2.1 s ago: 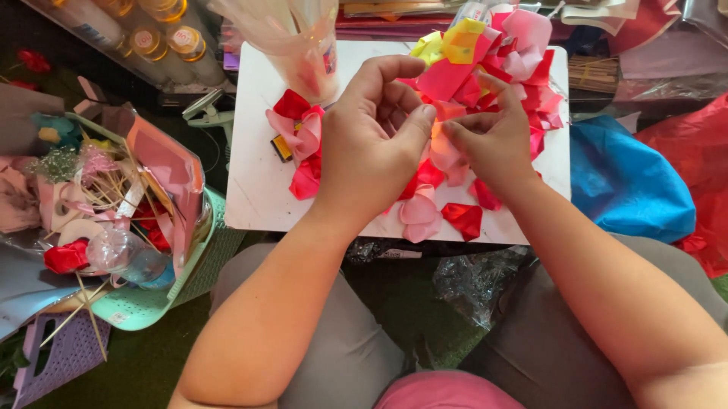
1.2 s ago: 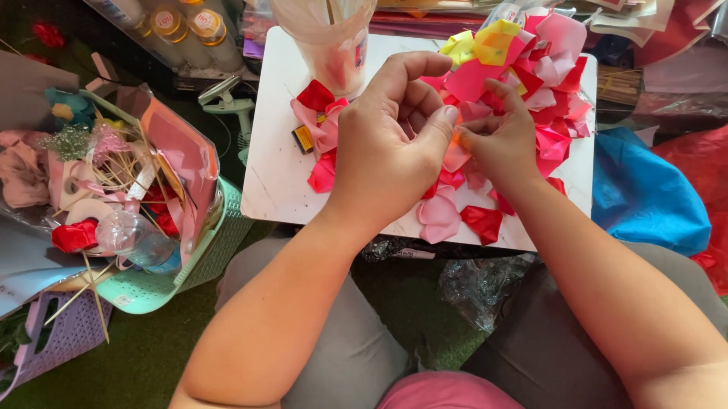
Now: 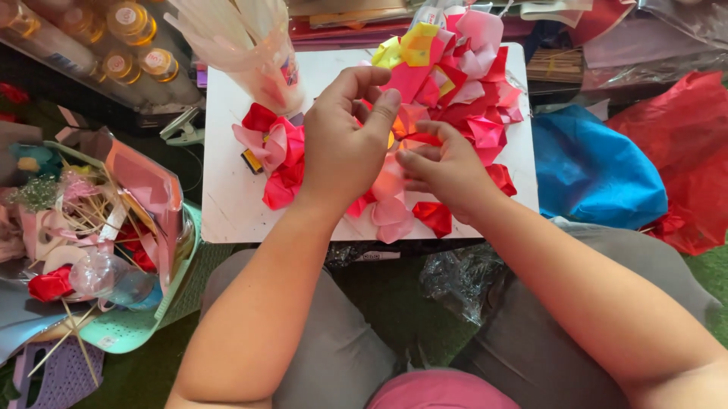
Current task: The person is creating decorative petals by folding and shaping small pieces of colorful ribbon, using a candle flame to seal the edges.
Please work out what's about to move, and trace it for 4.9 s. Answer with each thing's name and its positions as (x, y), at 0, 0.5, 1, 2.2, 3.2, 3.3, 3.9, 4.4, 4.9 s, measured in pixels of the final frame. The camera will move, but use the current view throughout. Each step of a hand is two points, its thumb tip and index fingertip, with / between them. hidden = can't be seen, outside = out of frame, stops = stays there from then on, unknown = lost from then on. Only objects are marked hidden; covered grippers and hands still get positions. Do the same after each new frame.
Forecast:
bright pink ribbon strip: (407, 82) (407, 82) (407, 82) (477, 62) (521, 65) (507, 75) (472, 78) (483, 77) (481, 83)
left hand: (394, 95)/(392, 83) (372, 91)/(375, 81) (365, 92)/(369, 83) (444, 147)/(460, 106) (470, 136)/(470, 74) (461, 120)/(489, 89) (432, 126)/(442, 112) (438, 135)/(442, 125) (437, 132)/(436, 127)
right hand: (399, 151)/(413, 129) (428, 111)/(442, 104) (449, 86)/(452, 92) (472, 92)/(493, 68) (521, 73)/(525, 73) (505, 87)/(524, 97) (463, 116)/(482, 72) (465, 116)/(494, 73) (461, 130)/(483, 74)

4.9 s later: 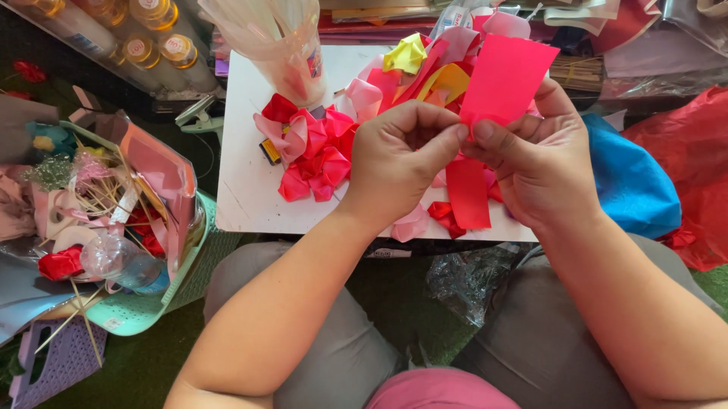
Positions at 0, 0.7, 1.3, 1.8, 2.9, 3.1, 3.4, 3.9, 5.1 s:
bright pink ribbon strip: (506, 84) (493, 85) (440, 92) (412, 104) (446, 85) (469, 86) (469, 122) (481, 162) (467, 166)
left hand: (461, 131)/(459, 126) (455, 123)/(430, 111) (381, 82)/(343, 50) (368, 90)/(332, 51) (444, 124)/(422, 87) (443, 108)/(442, 131) (452, 104)/(455, 97) (481, 134)/(491, 124) (453, 154)/(470, 148)
right hand: (486, 130)/(509, 75) (470, 132)/(506, 73) (426, 118)/(461, 85) (407, 127)/(438, 97) (442, 120)/(485, 73) (455, 130)/(499, 74) (462, 164)/(482, 93) (488, 149)/(502, 81) (482, 141)/(477, 85)

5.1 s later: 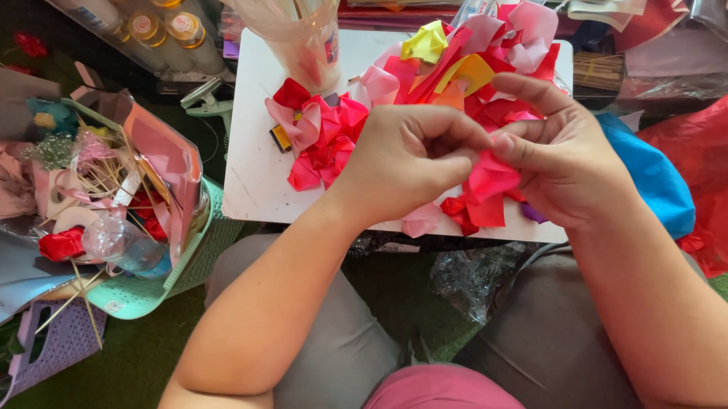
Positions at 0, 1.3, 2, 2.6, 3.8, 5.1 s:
bright pink ribbon strip: (490, 170) (439, 141) (463, 138) (479, 153) hidden hidden
long red ribbon strip: (486, 210) (486, 210) (486, 210) (486, 210) (504, 173) (574, 121)
left hand: (470, 155)/(489, 150) (404, 109)/(403, 43) (457, 116)/(442, 95) (469, 143)/(476, 122) (485, 170)/(479, 149) (476, 152)/(472, 138)
right hand: (501, 143)/(497, 83) (434, 120)/(456, 78) (469, 112)/(523, 51) (492, 132)/(516, 77) (515, 163)/(519, 162) (584, 95)/(585, 100)

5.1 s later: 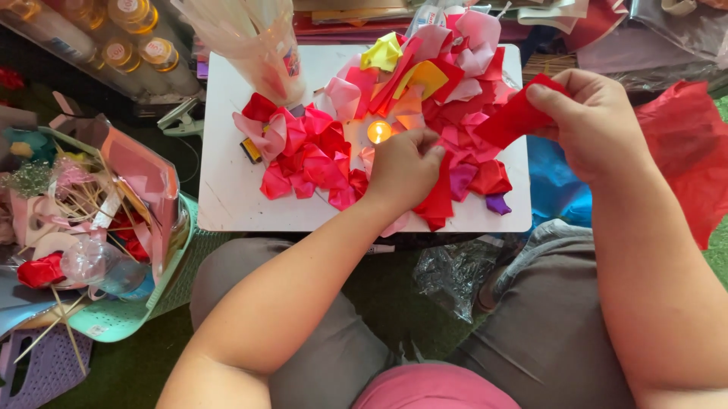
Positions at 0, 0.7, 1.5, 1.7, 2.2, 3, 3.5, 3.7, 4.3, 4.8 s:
long red ribbon strip: (520, 112) (482, 77) (456, 80) (465, 80) (455, 99) (410, 95) (394, 112) (393, 115) (414, 92) (425, 122)
left hand: (441, 149)/(438, 137) (451, 125)/(454, 114) (393, 122)/(428, 105) (424, 125)/(435, 120) (433, 132)/(421, 111) (363, 87)/(287, 28) (354, 94)/(286, 36) (354, 96)/(289, 39) (413, 135)/(404, 97) (414, 106)/(418, 95)
right hand: (532, 89)/(534, 94) (493, 104)/(468, 76) (447, 109)/(459, 75) (458, 109)/(474, 73) (447, 130)/(459, 76) (400, 116)/(434, 85) (393, 138)/(418, 95) (392, 140)/(416, 97) (416, 123)/(443, 68) (432, 146)/(438, 82)

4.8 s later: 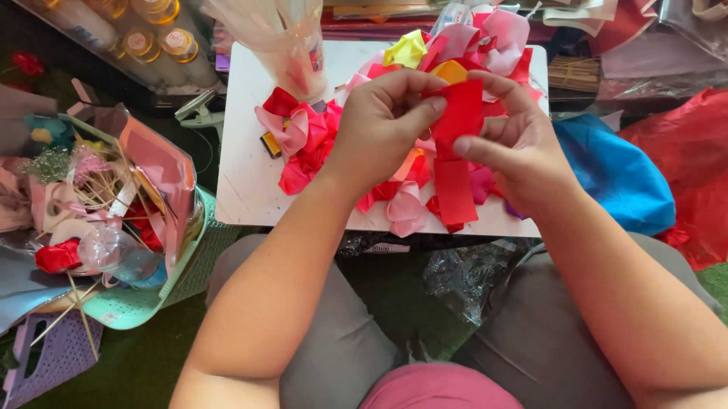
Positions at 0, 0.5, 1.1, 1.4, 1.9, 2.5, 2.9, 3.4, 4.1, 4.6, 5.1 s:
long red ribbon strip: (457, 118) (456, 150) (463, 154) (465, 155) (461, 146) (426, 135) (422, 132) (422, 142) (452, 132) hidden hidden
short red ribbon strip: (455, 193) (455, 193) (455, 193) (455, 193) (455, 193) (455, 193) (455, 193) (455, 193) (455, 193) (455, 193) (473, 173)
left hand: (444, 102)/(448, 90) (456, 119)/(466, 112) (455, 135)/(468, 121) (447, 133)/(464, 128) (452, 124)/(462, 116) (399, 83)/(398, 52) (391, 84)/(394, 53) (395, 90)/(398, 56) (451, 100)/(451, 119) (391, 147)/(396, 109) (418, 162)/(430, 139)
right hand: (460, 143)/(468, 79) (470, 135)/(474, 74) (472, 135)/(469, 84) (475, 133)/(466, 81) (470, 121)/(484, 67) (424, 118)/(454, 69) (421, 116)/(450, 68) (419, 126)/(444, 72) (460, 108)/(514, 41) (453, 155)/(459, 132) (478, 143)/(474, 146)

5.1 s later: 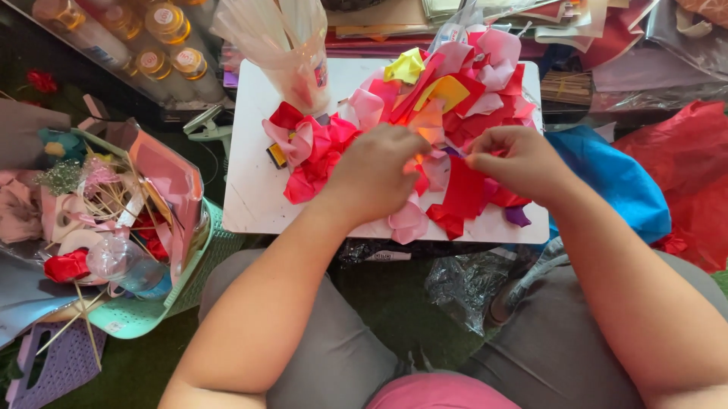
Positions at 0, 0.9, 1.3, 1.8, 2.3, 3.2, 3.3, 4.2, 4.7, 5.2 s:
short red ribbon strip: (465, 187) (513, 132) (473, 120) (487, 114) (488, 121) (427, 117) (420, 118) (407, 122) (435, 106) (462, 139)
left hand: (414, 177)/(425, 155) (478, 169)/(490, 172) (449, 155)/(444, 126) (454, 153)/(470, 158) (462, 153)/(462, 139) (389, 102)/(358, 66) (390, 102)/(358, 64) (377, 102)/(342, 66) (445, 140)/(430, 109) (448, 123)/(450, 110)
right hand: (471, 159)/(468, 161) (485, 141)/(484, 120) (465, 161)/(464, 128) (471, 144)/(483, 115) (475, 154)/(481, 119) (420, 139)/(448, 110) (415, 140)/(443, 111) (405, 142)/(435, 112) (425, 136)/(457, 88) (475, 147)/(476, 100)

